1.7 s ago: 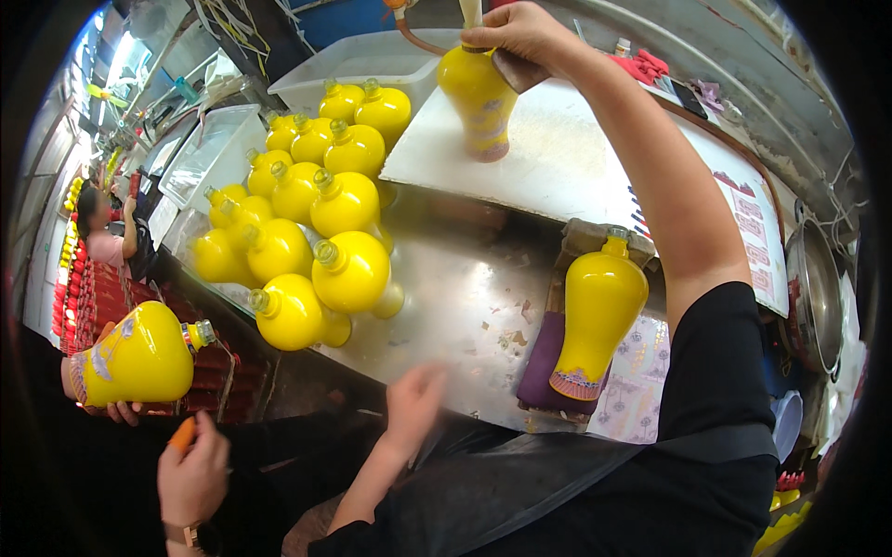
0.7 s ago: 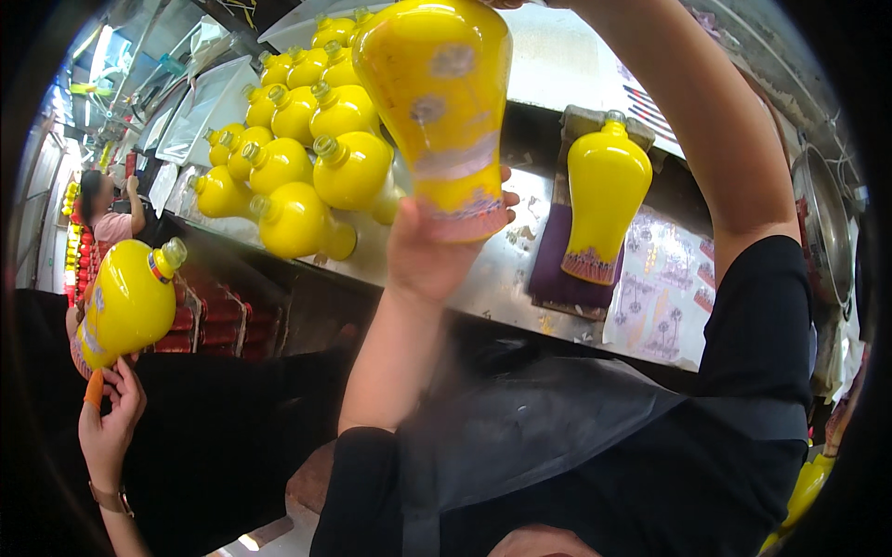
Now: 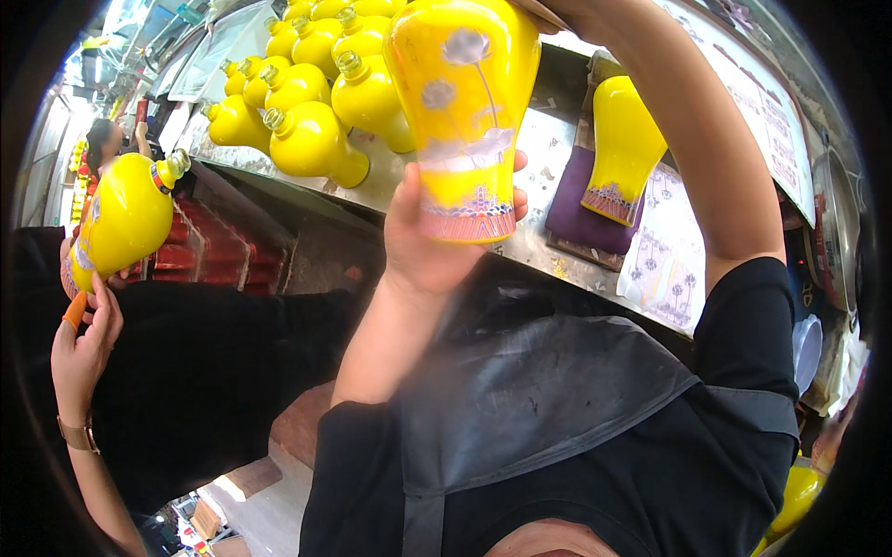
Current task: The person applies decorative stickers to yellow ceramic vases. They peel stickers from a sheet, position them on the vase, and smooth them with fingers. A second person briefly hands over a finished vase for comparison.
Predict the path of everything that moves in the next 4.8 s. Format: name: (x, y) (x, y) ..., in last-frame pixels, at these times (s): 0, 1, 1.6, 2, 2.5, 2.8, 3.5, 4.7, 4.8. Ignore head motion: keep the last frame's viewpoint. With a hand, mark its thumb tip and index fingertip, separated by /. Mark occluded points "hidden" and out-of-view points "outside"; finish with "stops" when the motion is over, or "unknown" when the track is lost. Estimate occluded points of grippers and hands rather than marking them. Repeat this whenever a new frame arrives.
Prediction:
decorated yellow vase with paper in its neck: (464, 114) (435, 117) (455, 105) (450, 102) (452, 104) (446, 106) (433, 109) (482, 130) (482, 130)
flat brown scraper: (541, 17) hidden (553, 264) (556, 263) hidden hidden hidden hidden hidden
left hand: (388, 169)/(477, 123) (368, 180)/(450, 129) (388, 170)/(455, 129) (408, 169)/(454, 123) (426, 162)/(448, 121) (420, 160)/(442, 123) (428, 161)/(438, 115) (457, 188)/(501, 131) (460, 190)/(502, 131)
right hand: outside/(466, 2) (530, 208)/(472, 185) (546, 199)/(505, 167) (547, 197)/(514, 163) (547, 213)/(492, 184) (526, 204)/(481, 172) (529, 196)/(475, 168) outside/(536, 10) outside/(524, 12)

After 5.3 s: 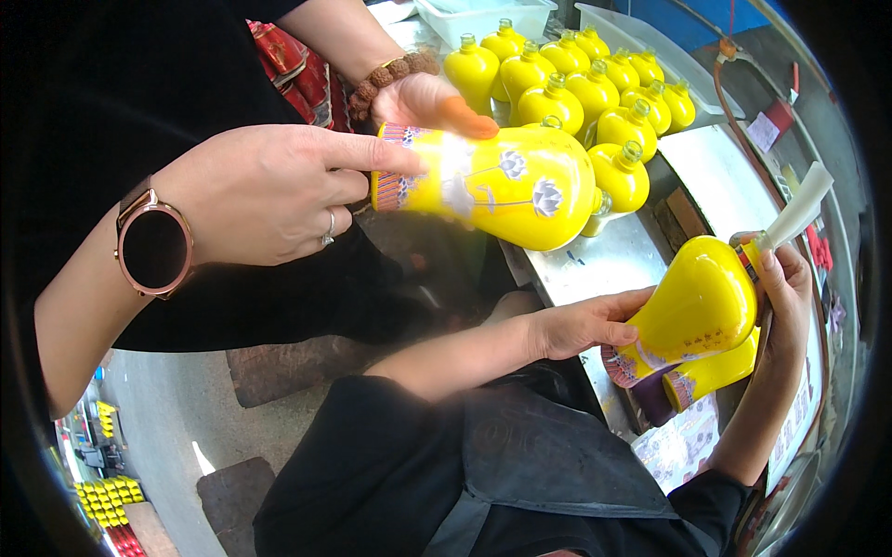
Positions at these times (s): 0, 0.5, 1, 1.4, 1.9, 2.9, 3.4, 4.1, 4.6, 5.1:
decorated yellow vase with paper in its neck: (690, 306) (736, 263) (758, 210) stops
flat brown scraper: hidden hidden (793, 240) (793, 228) (787, 262) (642, 416) (627, 421) stops
left hand: (640, 336)/(676, 297) (638, 305)/(656, 255) (573, 331)/(600, 301) (577, 331)/(603, 306) (578, 333)/(603, 311) (594, 355)/(617, 334) (591, 355)/(615, 336) unknown
right hand: (763, 247)/(742, 234) (804, 232)/(795, 212) (800, 182)/(799, 181) (794, 172)/(792, 177) (808, 203)/(817, 195) (641, 353)/(643, 340) (624, 361)/(627, 343) (623, 362)/(624, 348) (625, 363)/(625, 349) (628, 357)/(626, 347)

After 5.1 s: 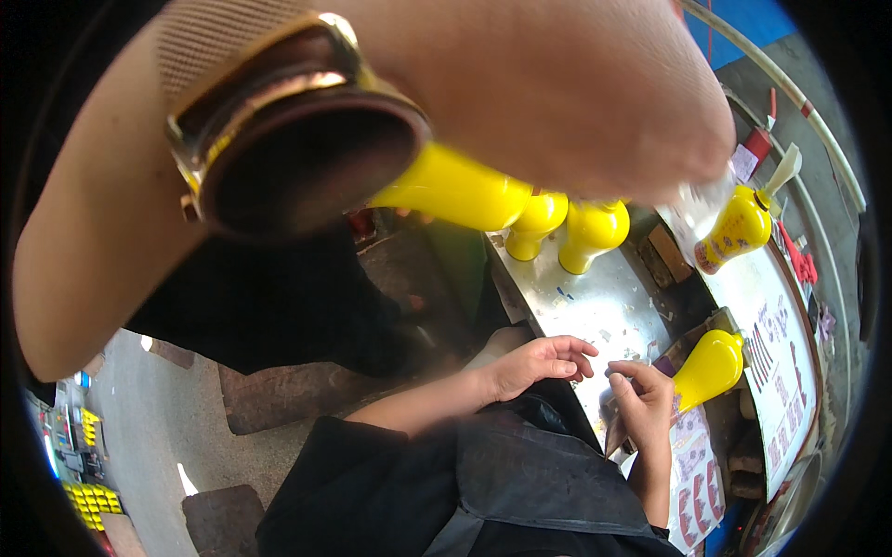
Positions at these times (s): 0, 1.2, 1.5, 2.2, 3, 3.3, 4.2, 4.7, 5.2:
yellow vase with patterned base: (707, 370) (707, 370) (707, 370) (707, 370) (707, 370) (707, 370) (691, 369) (688, 370) (689, 379)
translucent lotus flower sticker: (700, 202) (646, 331) (676, 345) (719, 367) (694, 387) (668, 412) hidden hidden hidden
flat brown scraper: (615, 433) (673, 425) (704, 433) (738, 450) (738, 456) (680, 487) hidden hidden hidden
left hand: (574, 369)/(596, 353) (606, 354)/(629, 361) (691, 312)/(712, 323) (695, 331)/(707, 301) (698, 385)/(700, 383) (688, 396)/(688, 403) (707, 366)/(707, 309) (752, 333)/(738, 319) (743, 348)/(736, 334)
right hand: (615, 377)/(613, 369) (693, 350)/(687, 336) (727, 362)/(727, 350) (760, 382)/(753, 367) (757, 389)/(751, 366) (686, 432)/(699, 397) unknown

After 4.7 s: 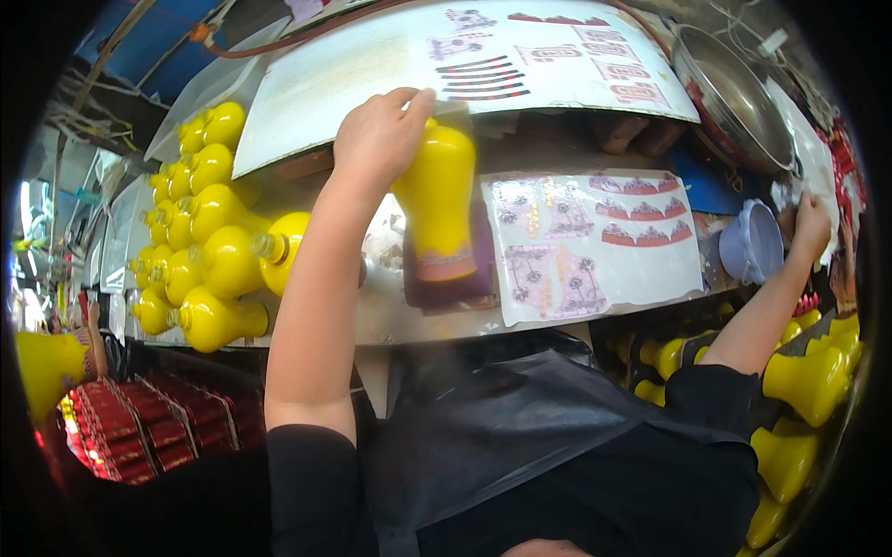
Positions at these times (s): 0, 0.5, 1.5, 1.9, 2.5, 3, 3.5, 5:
yellow vase with patterned base: (438, 195) (435, 209) (342, 56) (341, 58) (346, 112) stops
yellow vase with patterned base and neck band: (286, 251) (286, 251) (286, 251) (286, 251) (297, 265) (331, 252) (430, 197) (429, 200)
translucent lotus flower sticker: (787, 194) hidden hidden hidden (768, 174) (660, 165) (581, 185) (507, 221)
flat brown scraper: hidden hidden hidden hidden (771, 218) (686, 220) (622, 229) (579, 262)
left hand: (425, 93)/(411, 99) (428, 120)/(410, 121) outside/(301, 1) outside (284, 238)/(272, 221) (295, 148)/(280, 134) (407, 108)/(391, 96) (441, 259)/(403, 194)
right hand: (805, 187)/(809, 197) (771, 224)/(779, 227) (767, 214)/(771, 221) (760, 228)/(765, 234) (785, 169)/(787, 163) (678, 153)/(675, 141) (599, 173)/(593, 163) (535, 204)/(525, 198)

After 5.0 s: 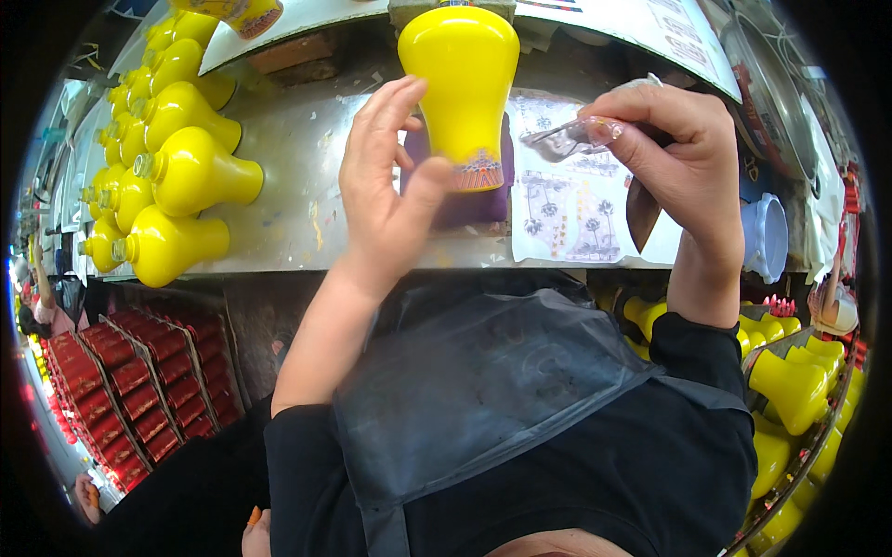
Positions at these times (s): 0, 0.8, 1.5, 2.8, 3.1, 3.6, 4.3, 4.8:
translucent lotus flower sticker: (560, 139) (462, 110) (469, 127) (464, 151) (448, 175) (452, 186) (469, 143) (477, 192)
flat brown scraper: (641, 209) (559, 157) (566, 198) (581, 213) (572, 242) (563, 230) (647, 217) (657, 175)
left hand: (469, 172)/(422, 85) (425, 115)/(423, 109) (460, 114)/(450, 109) (448, 151)/(435, 137) (442, 161)/(433, 150) (434, 198)/(418, 173) (469, 155)/(436, 92) (481, 192)/(472, 149)
right hand: (602, 127)/(588, 117) (487, 68)/(486, 72) (481, 92)/(475, 84) (504, 104)/(480, 94) (468, 157)/(452, 122) (472, 150)/(426, 56) (570, 95)/(551, 73) (496, 120)/(479, 71)

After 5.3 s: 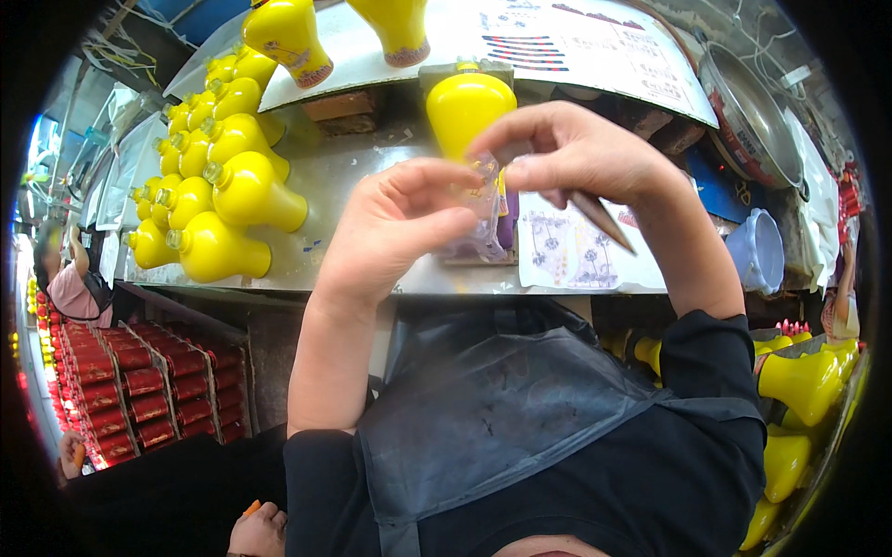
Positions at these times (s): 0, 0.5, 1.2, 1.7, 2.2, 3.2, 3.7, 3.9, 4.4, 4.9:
translucent lotus flower sticker: (482, 209) (484, 224) (476, 214) (479, 217) (485, 139) stops
flat brown scraper: (601, 220) (581, 234) (599, 207) (584, 232) (554, 168) (536, 146) (523, 133) (519, 115) (544, 218) (534, 220)
left hand: (478, 217)/(474, 177) (476, 222)/(470, 182) (468, 226)/(462, 183) (467, 215)/(460, 170) (470, 139)/(454, 120) (474, 159)/(457, 144) (460, 162)/(449, 158) (444, 156)/(437, 149) (463, 173)/(439, 149) (444, 155)/(435, 139)
right hand: (490, 183)/(488, 165) (485, 204)/(476, 176) (493, 173)/(484, 149) (486, 177)/(468, 172) (491, 116)/(501, 113) (475, 91)/(472, 87) (459, 77)/(459, 73) (492, 51)/(490, 49) (508, 151)/(525, 118) (503, 153)/(519, 129)

